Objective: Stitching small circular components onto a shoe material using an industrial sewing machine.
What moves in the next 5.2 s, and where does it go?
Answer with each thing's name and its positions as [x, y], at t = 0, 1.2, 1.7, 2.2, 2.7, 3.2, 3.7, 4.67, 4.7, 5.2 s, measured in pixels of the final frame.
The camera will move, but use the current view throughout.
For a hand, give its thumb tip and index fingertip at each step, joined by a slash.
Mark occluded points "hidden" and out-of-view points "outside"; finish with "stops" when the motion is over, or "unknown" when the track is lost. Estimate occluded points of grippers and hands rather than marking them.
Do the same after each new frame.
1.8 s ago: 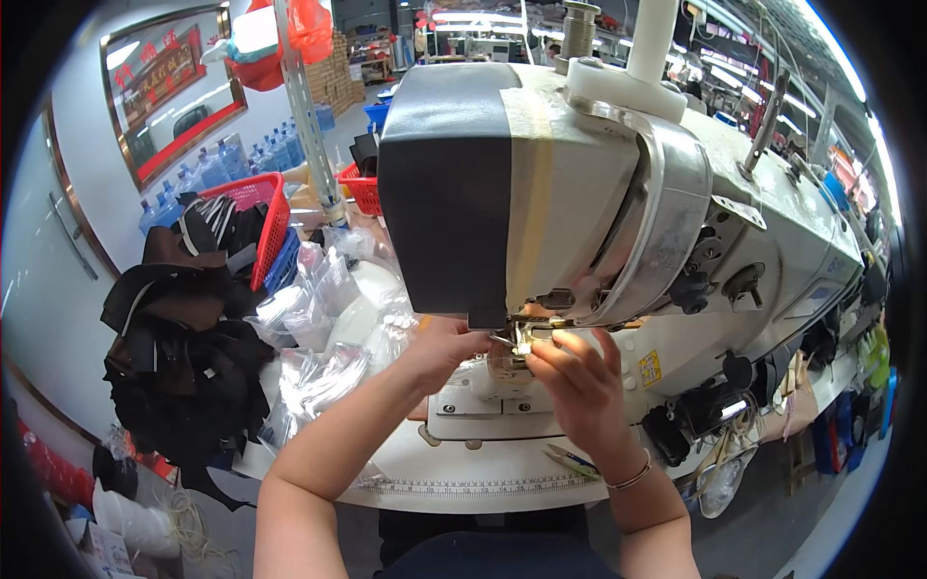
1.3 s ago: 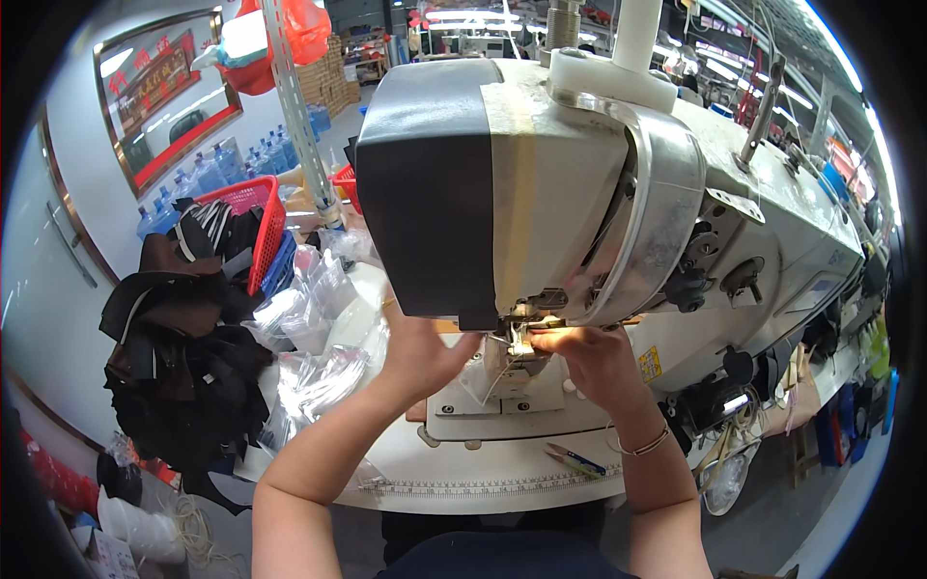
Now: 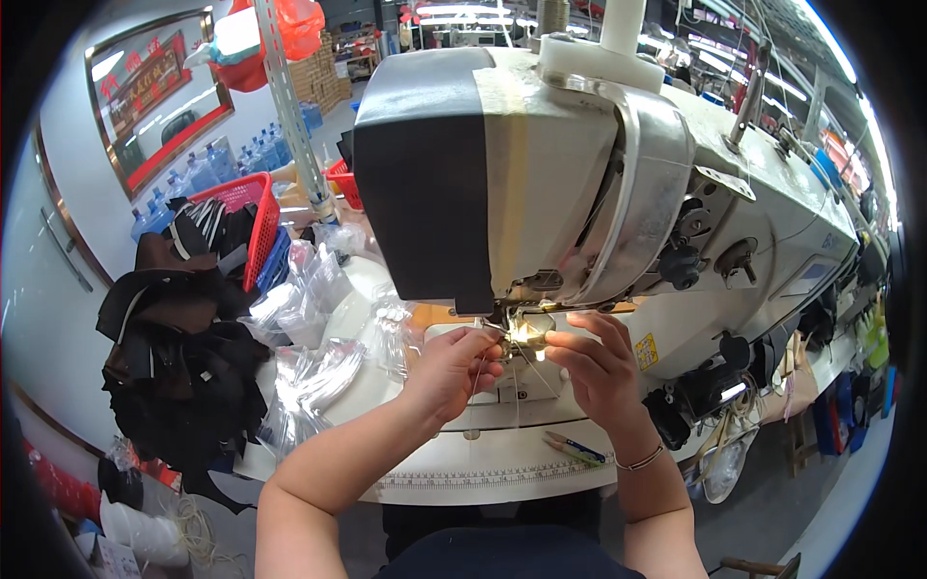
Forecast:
thread snips: [575, 449] [575, 449] [575, 449] [575, 449] [575, 449] [571, 441] [500, 494] [444, 463] [443, 459] [566, 443]
clear plastic shoe piece: [514, 379] [495, 357] [507, 358] [516, 363] [502, 364] [499, 364] [402, 451] [400, 444] [400, 443] [383, 312]
small white disc: hidden hidden hidden hidden hidden hidden [418, 438] [435, 454] [435, 454] hidden
left hand: [490, 332]/[495, 338] [498, 329]/[498, 316] [493, 335]/[496, 336] [488, 348]/[497, 370] [496, 332]/[491, 329] [495, 325]/[491, 319] [404, 451]/[413, 451] [421, 462]/[428, 468] [421, 462]/[428, 468] [368, 288]/[367, 283]
right hand: [566, 360]/[560, 353] [534, 379]/[532, 355] [563, 339]/[543, 332] [556, 318]/[549, 307] [577, 405]/[576, 394] [582, 440]/[577, 429] [515, 479]/[510, 452] [463, 456]/[459, 443] [462, 456]/[456, 445] [570, 435]/[572, 421]

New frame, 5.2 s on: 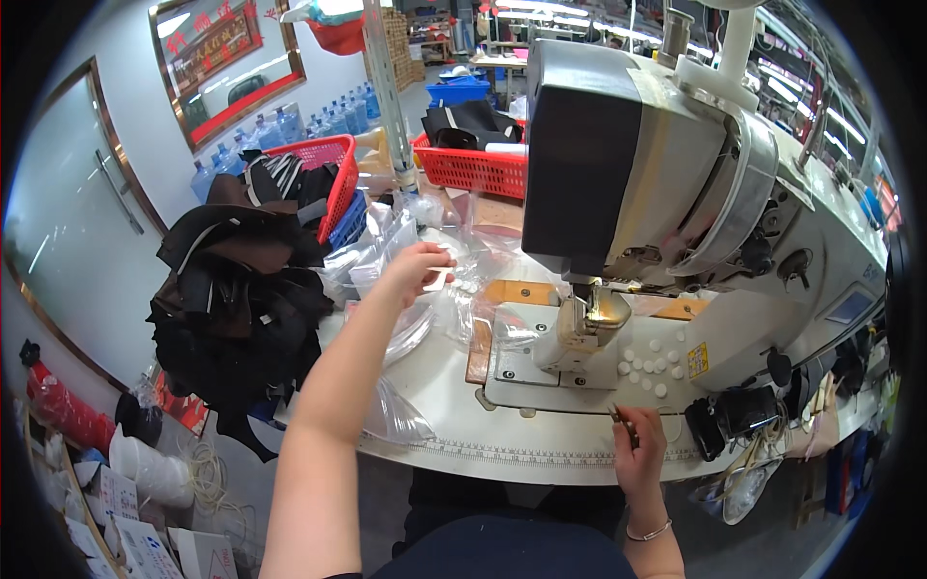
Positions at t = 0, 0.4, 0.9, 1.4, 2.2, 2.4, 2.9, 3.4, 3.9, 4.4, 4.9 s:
thread snips: [626, 424] [625, 444] [644, 378] [640, 423] [645, 420] [653, 452] [610, 442] [608, 438] [604, 439] [604, 440] [632, 420]
clear plastic shoe piece: [461, 282] [488, 295] [474, 295] stops
clear plastic shoe piece: hidden hidden hidden [358, 339] [525, 409] [576, 389] [561, 427] [559, 428] [553, 430] [555, 432] [579, 386]
small white disc: hidden hidden hidden hidden hidden [609, 445] [555, 441] [556, 442] [551, 442] [552, 442] [553, 394]
left hand: [448, 258]/[446, 254] [455, 285]/[447, 264] [506, 407]/[515, 386] [358, 355]/[339, 343] [480, 413]/[492, 395] [534, 430]/[547, 403] [550, 446]/[555, 430] [552, 443]/[558, 429] [546, 443]/[551, 431] [546, 443]/[549, 431] [549, 401]/[550, 391]
right hand: [619, 427]/[624, 413] [617, 451]/[626, 435] [640, 381]/[644, 379] [635, 416]/[632, 411] [623, 408]/[625, 406] [613, 448]/[619, 443] [565, 444]/[581, 439] [566, 445]/[585, 440] [565, 447]/[579, 440] [559, 449]/[578, 436] [604, 388]/[607, 380]

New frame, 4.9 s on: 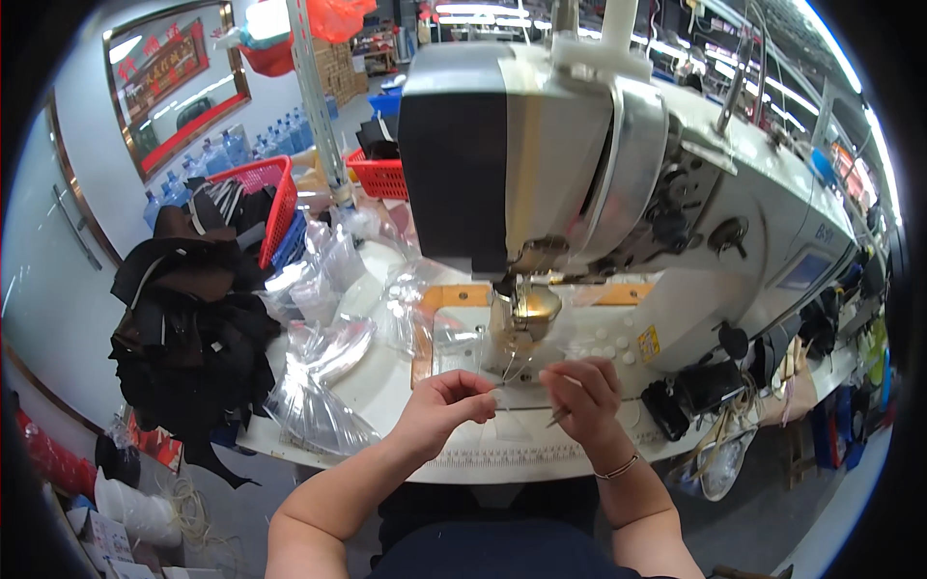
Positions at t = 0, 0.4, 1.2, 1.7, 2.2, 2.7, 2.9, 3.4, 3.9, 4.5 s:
thread snips: [559, 415] [566, 350] [506, 418] [494, 434] [491, 441] [524, 410] [539, 395] [575, 355] [572, 357] [578, 325]
clear plastic shoe piece: [519, 384] [513, 349] [464, 415] [456, 427] [459, 430] [495, 384] [499, 345] [520, 328] [520, 330] [518, 342]
small white disc: [494, 394] [499, 331] [463, 423] [452, 431] [455, 438] [464, 388] hidden hidden hidden hidden
left hand: [489, 401]/[491, 391] [491, 328]/[490, 322] [459, 427]/[459, 412] [448, 434]/[446, 431] [450, 443]/[448, 438] [455, 392]/[452, 384] [463, 341]/[465, 339] [497, 305]/[500, 306] [505, 304]/[505, 289] [499, 308]/[501, 307]
right hand: [547, 382]/[546, 374] [565, 339]/[558, 316] [473, 428]/[472, 426] [467, 434]/[463, 430] [464, 446]/[462, 444] [534, 383]/[529, 378] [542, 345]/[536, 334] [579, 332]/[574, 318] [581, 338]/[572, 323] [580, 317]/[574, 305]

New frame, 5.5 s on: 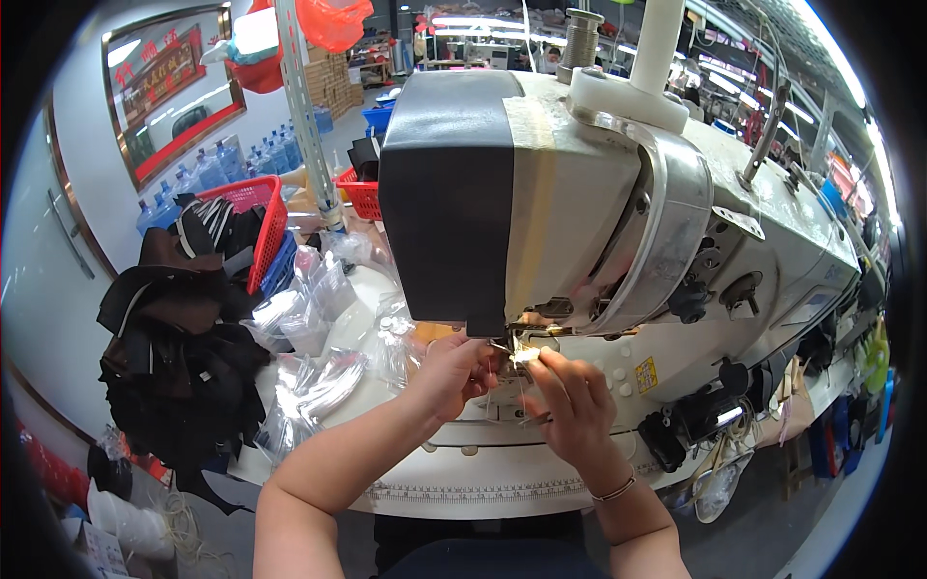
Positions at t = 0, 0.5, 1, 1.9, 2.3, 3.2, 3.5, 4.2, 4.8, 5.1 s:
thread snips: [539, 418] [573, 372] [584, 347] [561, 373] [547, 389] [565, 408] [584, 390] [568, 393] [554, 396] [554, 372]
clear plastic shoe piece: [510, 379] [533, 373] [515, 364] [461, 370] [503, 374] [512, 382] [519, 380] [520, 375] [510, 379] [512, 382]
left hand: [490, 343]/[495, 347] [499, 352]/[498, 361] [477, 330]/[475, 319] [499, 332]/[513, 313] [487, 349]/[487, 344] [497, 349]/[495, 359] [504, 353]/[497, 368] [496, 349]/[503, 316] [491, 344]/[502, 348] [500, 351]/[497, 359]
right hand: [530, 392]/[539, 365] [571, 353]/[549, 336] [564, 347]/[580, 332] [536, 389]/[527, 369] [551, 369]/[544, 355] [543, 391]/[541, 400] [564, 371]/[562, 386] [570, 335]/[581, 337] [558, 369]/[547, 358] [562, 356]/[545, 343]

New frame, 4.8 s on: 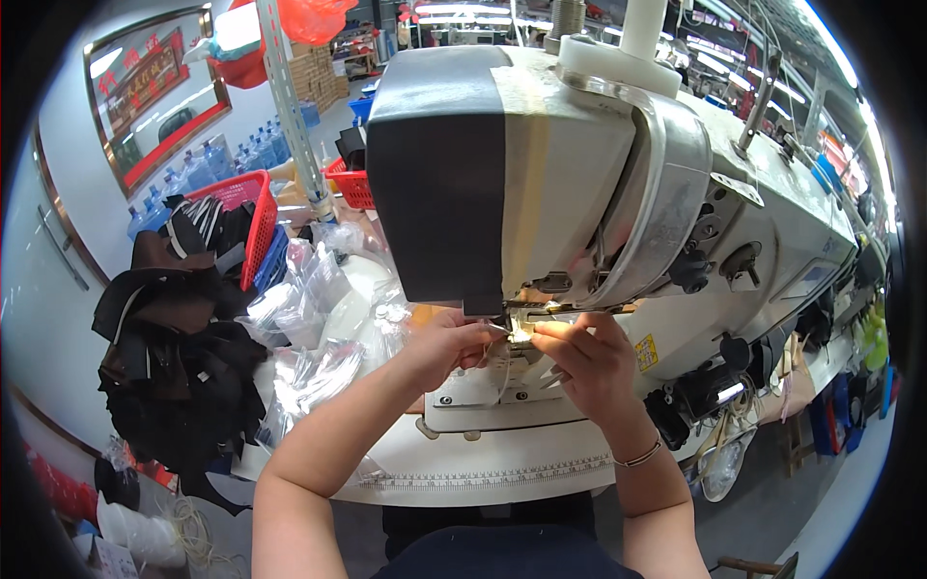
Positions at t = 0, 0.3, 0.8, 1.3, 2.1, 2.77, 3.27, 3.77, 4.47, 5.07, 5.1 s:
thread snips: [555, 378] [553, 354] [563, 334] [589, 336] [627, 339] [434, 426] hidden hidden [462, 454] [462, 447] [469, 446]
clear plastic shoe piece: [510, 362] [511, 365] [517, 359] [521, 360] [512, 356] [421, 441] [427, 460] [442, 474] [443, 466] stops
small white disc: hidden hidden hidden hidden hidden [415, 432] [424, 439] [431, 447] [440, 458] stops
left hand: [489, 328]/[500, 332] [498, 334]/[495, 342] [491, 337]/[490, 347] [496, 337]/[497, 351] [503, 331]/[499, 328] [404, 443]/[410, 420] [417, 452]/[421, 429] [427, 468]/[439, 466] [432, 474]/[444, 475] [428, 466]/[438, 468] [427, 466]/[436, 464]
right hand: [558, 350]/[546, 339] [561, 337]/[543, 324] [554, 324]/[539, 309] [538, 298]/[536, 282] [613, 328]/[602, 322] [442, 443]/[440, 419] [445, 442]/[442, 426] [535, 513]/[547, 488] [465, 471]/[464, 450] [473, 461]/[473, 439] [476, 459]/[476, 436]

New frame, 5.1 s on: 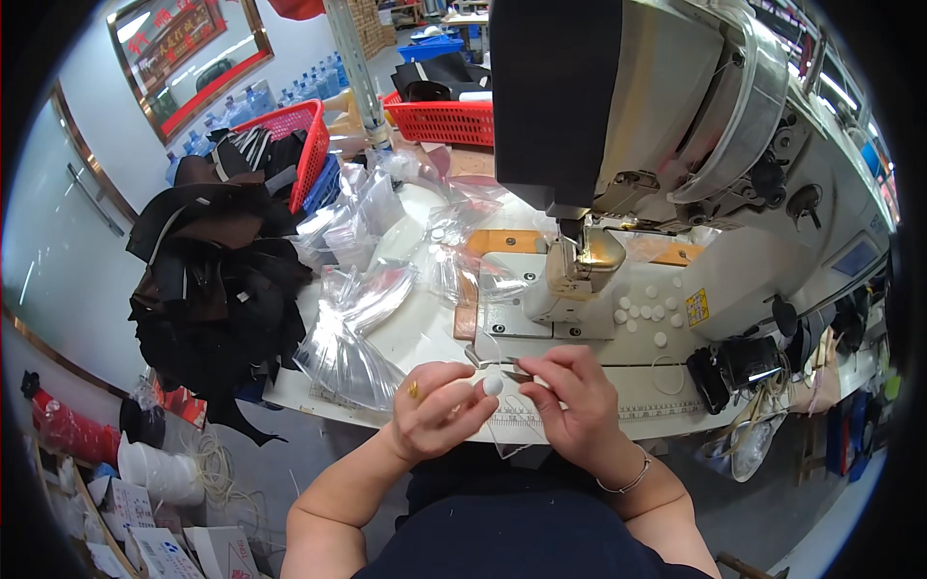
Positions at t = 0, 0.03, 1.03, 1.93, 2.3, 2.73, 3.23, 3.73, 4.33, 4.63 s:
thread snips: [519, 371] [526, 369] [536, 376] [537, 382] [537, 381] [657, 350] [790, 239] [795, 264] [797, 231] [743, 321]
clear plastic shoe piece: [495, 391] [490, 385] [499, 388] [503, 390] [503, 390] [434, 380] [446, 227] [448, 238] stops
small white disc: [492, 385] [489, 380] [471, 424] [474, 429] [475, 430] hidden hidden hidden hidden hidden
black tension knob: [766, 179] [766, 179] hidden hidden hidden hidden [773, 195] [772, 183] [754, 167] [743, 162]
left hand: [478, 391]/[491, 391] [477, 391]/[489, 388] [456, 428]/[487, 410] [460, 429]/[486, 421] [461, 429]/[487, 424] [423, 375]/[439, 368] [432, 239]/[424, 229] [379, 237]/[364, 228] [324, 317]/[306, 300] [328, 319]/[314, 309]
right hand: [528, 388]/[532, 361] [531, 386]/[536, 358] [554, 351]/[513, 354] [553, 354]/[512, 363] [555, 356]/[513, 363] [628, 332]/[632, 326] [738, 181]/[779, 182] [749, 187]/[787, 180] [726, 170]/[771, 167] [698, 258]/[742, 250]

